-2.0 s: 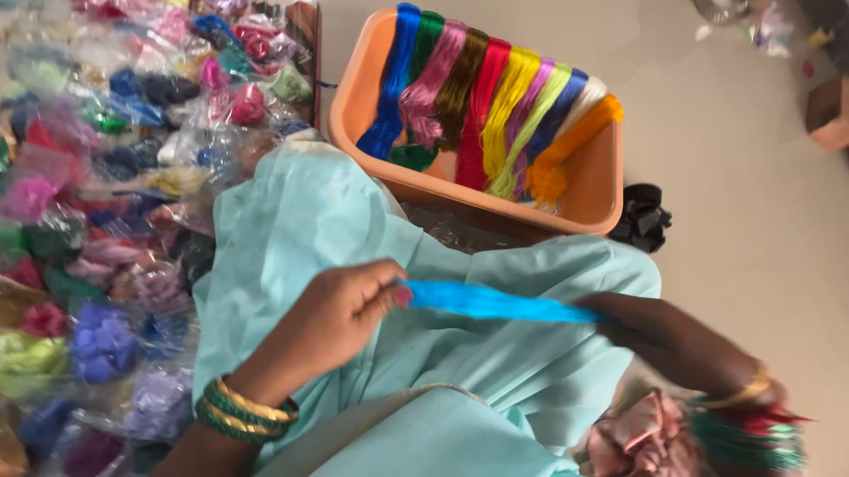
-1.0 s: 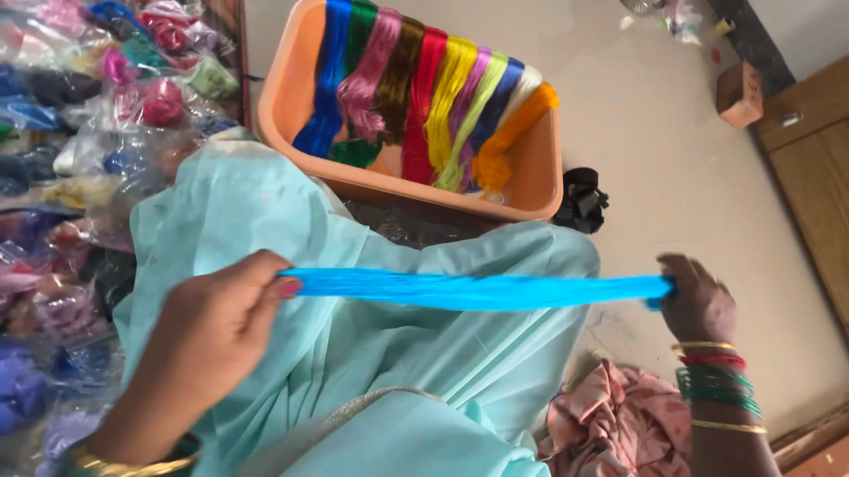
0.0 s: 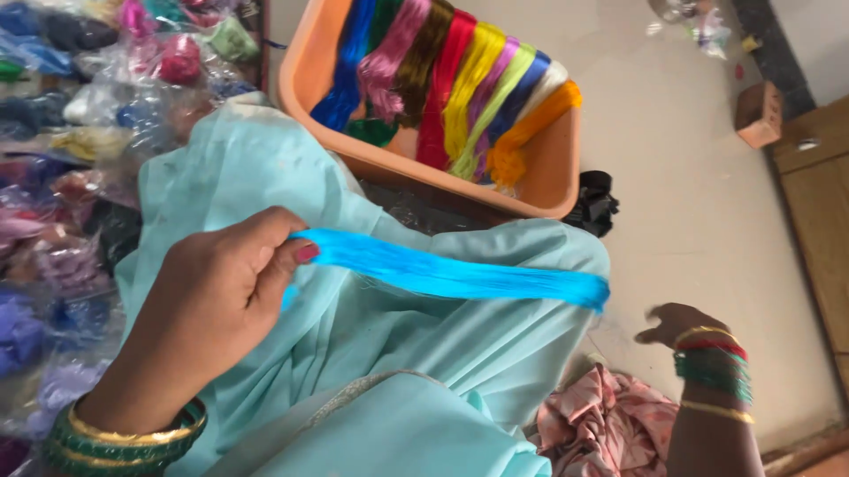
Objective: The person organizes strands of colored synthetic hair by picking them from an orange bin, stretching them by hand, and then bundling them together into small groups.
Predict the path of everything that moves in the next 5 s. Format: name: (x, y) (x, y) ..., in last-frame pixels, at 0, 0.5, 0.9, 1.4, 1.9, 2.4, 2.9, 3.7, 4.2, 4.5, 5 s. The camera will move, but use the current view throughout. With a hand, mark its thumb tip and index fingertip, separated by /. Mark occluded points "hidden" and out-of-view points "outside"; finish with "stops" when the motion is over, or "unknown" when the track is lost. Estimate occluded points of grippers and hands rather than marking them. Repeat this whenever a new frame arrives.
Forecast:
bright turquoise synthetic hair bundle: (444, 276) (453, 255) (433, 279) (515, 289) (438, 293) (451, 306) (490, 294) (427, 265) (440, 296) (345, 224) (465, 299)
left hand: (312, 253)/(303, 244) (342, 277)/(330, 265) (280, 258)/(273, 248) (341, 297)/(334, 272) (279, 241)/(266, 230) (357, 261)/(333, 245) (310, 255)/(301, 251) (259, 222)/(252, 229) (295, 251)/(289, 244) (136, 212)/(149, 197) (323, 281)/(318, 273)
right hand: (644, 316)/(646, 292) (482, 251)/(471, 197) (632, 317)/(638, 292) (407, 311)/(377, 219) (640, 356)/(635, 325) (417, 232)/(369, 156) (683, 311)/(675, 306) (607, 281)/(599, 259) (433, 312)/(471, 213) (585, 252)/(567, 218) (585, 290)/(595, 252)

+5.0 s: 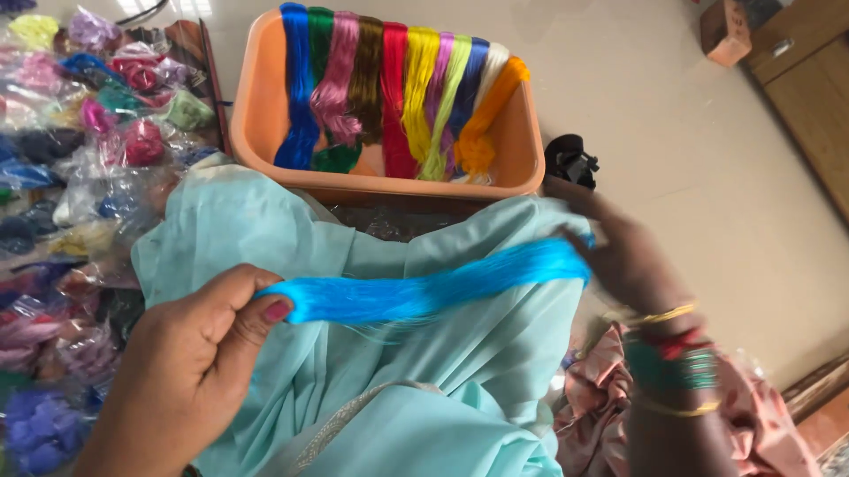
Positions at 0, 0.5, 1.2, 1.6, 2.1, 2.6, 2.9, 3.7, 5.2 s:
bright turquoise synthetic hair bundle: (424, 293) (385, 262) (397, 278) (373, 283) (381, 281) (401, 298) (459, 268) (429, 288) (446, 291)
left hand: (284, 310)/(282, 304) (206, 301)/(212, 290) (223, 280)/(217, 273) (186, 270)/(186, 268) (194, 270)/(196, 262) (339, 309)/(331, 297) (290, 300)/(283, 292) (291, 318)/(278, 310) (316, 281)/(301, 283)
right hand: (562, 253)/(564, 214) (595, 227)/(588, 198) (610, 295)/(599, 281) (607, 296)/(593, 286) (626, 284)/(616, 282) (419, 300)/(395, 250) (630, 245)/(619, 227) (555, 276)/(533, 253) (549, 260)/(541, 194)

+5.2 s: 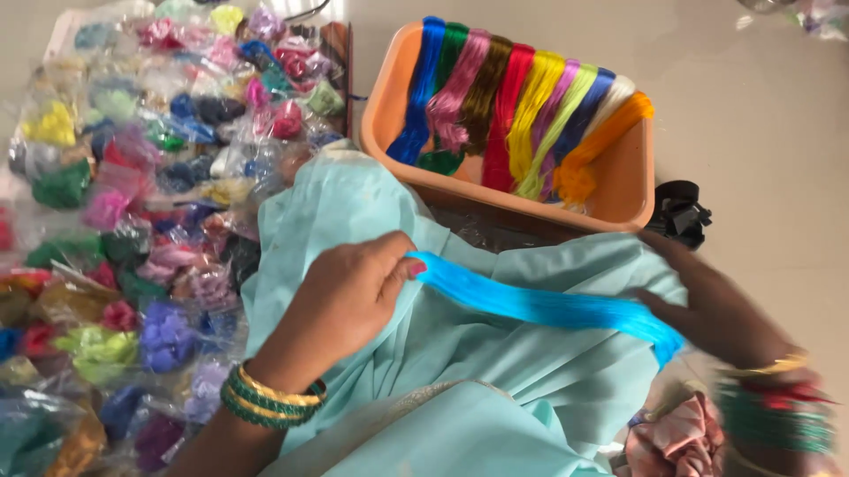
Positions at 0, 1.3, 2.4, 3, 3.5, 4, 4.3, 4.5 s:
bright turquoise synthetic hair bundle: (537, 306) (465, 297) (487, 149) (661, 262) (534, 295) (434, 252) (473, 268) (448, 288)
left hand: (418, 267)/(403, 266) (401, 280)/(396, 275) (391, 146)/(386, 127) (471, 339)/(485, 331) (410, 297)/(405, 291) (298, 255)/(300, 252) (300, 263)/(307, 256) (310, 262)/(315, 254)
right hand: (640, 305)/(645, 235) (478, 323)/(456, 280) (522, 165)/(498, 194) outside (685, 351)/(714, 329) (621, 292)/(598, 259) (734, 322)/(719, 290) (724, 311)/(726, 269)

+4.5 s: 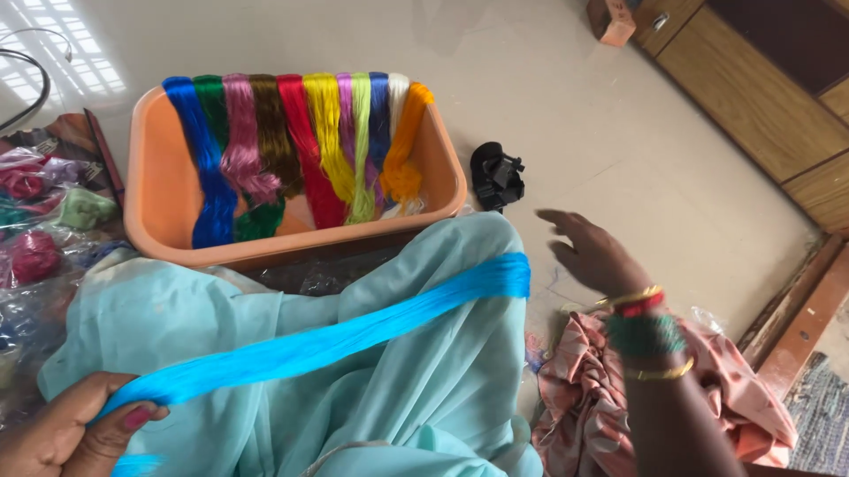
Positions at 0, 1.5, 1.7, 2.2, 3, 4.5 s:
bright turquoise synthetic hair bundle: (325, 344) hidden (297, 361) (330, 351) (317, 381) (414, 343)
right hand: (551, 250)/(538, 214) (593, 298)/(573, 297) (592, 272)/(560, 266) (439, 337)/(390, 307) (291, 434)/(233, 293) (313, 397)/(252, 366)

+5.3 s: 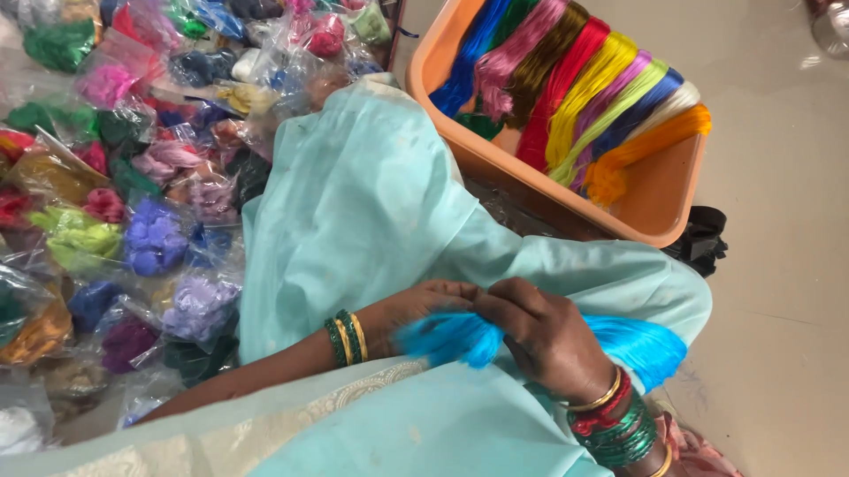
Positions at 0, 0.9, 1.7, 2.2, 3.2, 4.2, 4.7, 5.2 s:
bright turquoise synthetic hair bundle: (604, 338) (512, 322) (567, 307) (744, 308) (717, 284) (602, 333) (649, 360) (497, 327)
left hand: (479, 304)/(490, 305) (484, 304)/(494, 287) (445, 273)/(466, 245) (356, 193)/(339, 167) (501, 239)/(487, 262) (486, 243)/(497, 252) (487, 317)/(493, 302) (483, 279)/(497, 317)
right hand: (498, 327)/(474, 301) (501, 346)/(509, 242) (627, 333)/(593, 285) outside/(815, 296) (787, 325)/(761, 289) (488, 324)/(495, 287) (506, 328)/(494, 278) (506, 310)/(484, 271)

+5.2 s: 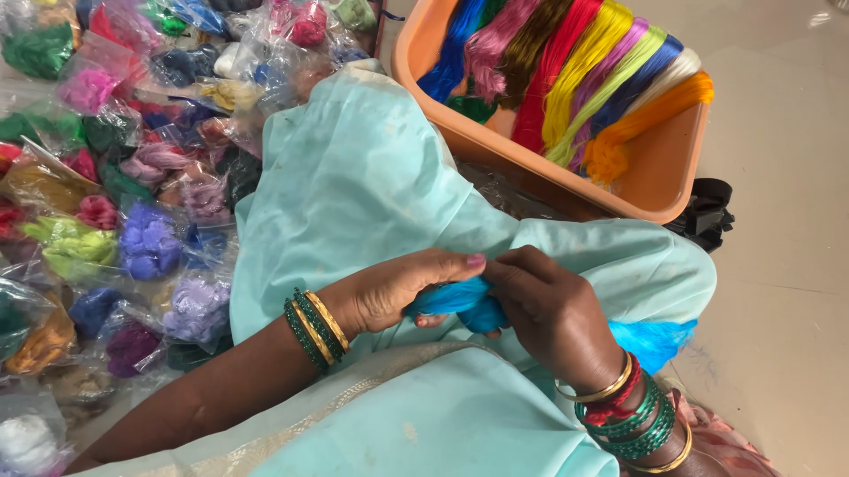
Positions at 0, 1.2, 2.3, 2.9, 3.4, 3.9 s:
bright turquoise synthetic hair bundle: (491, 311) (489, 299) (516, 261) (538, 264) (544, 261) (519, 282)
left hand: (474, 264)/(491, 301) (493, 270)/(511, 257) (514, 266)/(512, 230) (516, 280)/(518, 213) (522, 284)/(525, 245) (499, 283)/(499, 240)
right hand: (500, 294)/(475, 256) (522, 311)/(497, 288) (520, 273)/(528, 251) (543, 275)/(559, 264) (546, 272)/(557, 256) (536, 278)/(538, 256)

